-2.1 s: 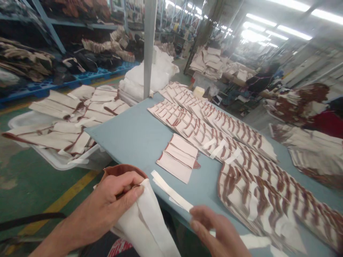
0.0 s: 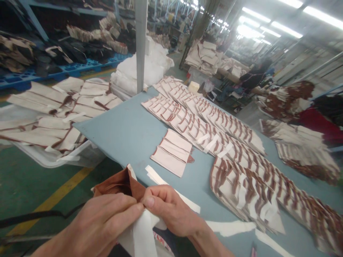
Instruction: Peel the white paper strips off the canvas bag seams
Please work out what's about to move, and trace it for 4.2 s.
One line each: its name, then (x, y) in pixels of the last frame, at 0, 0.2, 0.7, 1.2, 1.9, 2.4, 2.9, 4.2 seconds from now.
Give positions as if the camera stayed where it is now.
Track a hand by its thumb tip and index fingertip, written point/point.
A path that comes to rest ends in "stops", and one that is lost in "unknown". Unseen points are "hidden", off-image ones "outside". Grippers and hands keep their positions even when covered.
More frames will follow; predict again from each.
cream canvas bag with brown lining: (131, 213) (136, 211) (133, 210) (137, 202) (147, 192) (141, 187) (146, 180) (136, 193)
left hand: (119, 215)/(145, 209) (125, 211)/(145, 210) (128, 207)/(132, 217) (133, 202)/(117, 211) (154, 189)/(136, 199) (142, 215)/(144, 231) (162, 187)/(137, 197) (132, 171)/(129, 183)
right hand: (141, 199)/(151, 212) (136, 203)/(154, 213) (134, 218)/(151, 221) (143, 199)/(149, 211) (154, 190)/(158, 201) (158, 202)/(164, 209) (138, 187)/(160, 196) (130, 187)/(148, 177)

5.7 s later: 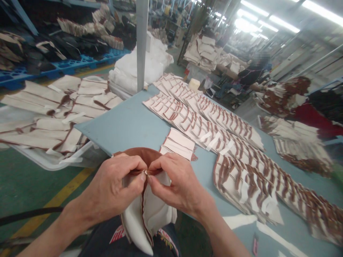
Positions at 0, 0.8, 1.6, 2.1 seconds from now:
cream canvas bag with brown lining: (146, 201) (145, 204) (142, 214) (144, 219)
left hand: (140, 171)/(140, 183) (140, 179)/(140, 193) (142, 188)/(142, 203) (137, 192)/(131, 208)
right hand: (150, 175)/(149, 178) (152, 181)/(149, 187) (157, 186)/(153, 198) (152, 188)/(153, 197)

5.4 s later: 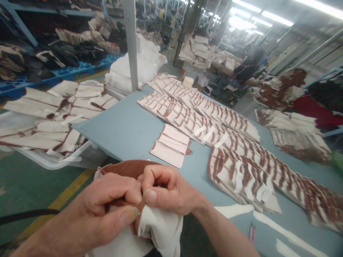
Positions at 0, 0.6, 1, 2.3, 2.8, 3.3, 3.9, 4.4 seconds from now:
cream canvas bag with brown lining: (139, 218) (147, 201) (137, 203) (136, 168) (121, 184) (134, 168) (120, 174) (126, 176)
left hand: (132, 202)/(122, 221) (143, 184)/(133, 198) (144, 185)/(116, 186) (133, 147)/(119, 155) unknown
right hand: (138, 210)/(150, 197) (133, 196)/(160, 190) (120, 208)/(153, 187) (148, 137)/(153, 145) (156, 184)/(155, 182) (162, 160)/(157, 146) (141, 150)/(138, 152) (144, 147)/(141, 149)

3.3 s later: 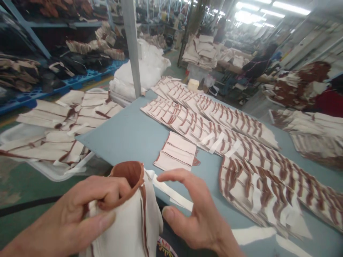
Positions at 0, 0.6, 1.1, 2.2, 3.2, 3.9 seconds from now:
cream canvas bag with brown lining: (128, 218) (107, 234) (117, 229) (119, 232) (113, 237) (109, 243)
left hand: (120, 200)/(95, 212) (106, 184)/(117, 195) (118, 188)/(113, 197) (125, 196)/(115, 208) (125, 201)/(118, 213) (112, 199)/(109, 216)
right hand: (163, 204)/(157, 184) (136, 192)/(132, 197) (142, 181)/(139, 183) (130, 199)/(139, 200) (122, 204)/(132, 200) (132, 195)/(122, 213)

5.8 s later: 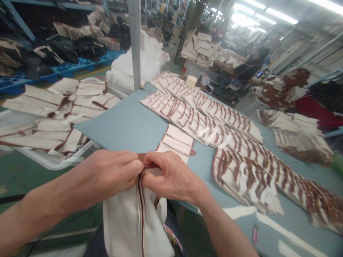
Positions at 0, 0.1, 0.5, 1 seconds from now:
cream canvas bag with brown lining: (137, 208) (136, 208) (134, 213) (141, 217)
left hand: (134, 168)/(127, 183) (131, 169)/(134, 182) (124, 181)/(147, 183) (151, 179)/(144, 185)
right hand: (145, 177)/(153, 176) (145, 179)/(153, 177) (141, 180)/(147, 182) (159, 178)/(163, 184)

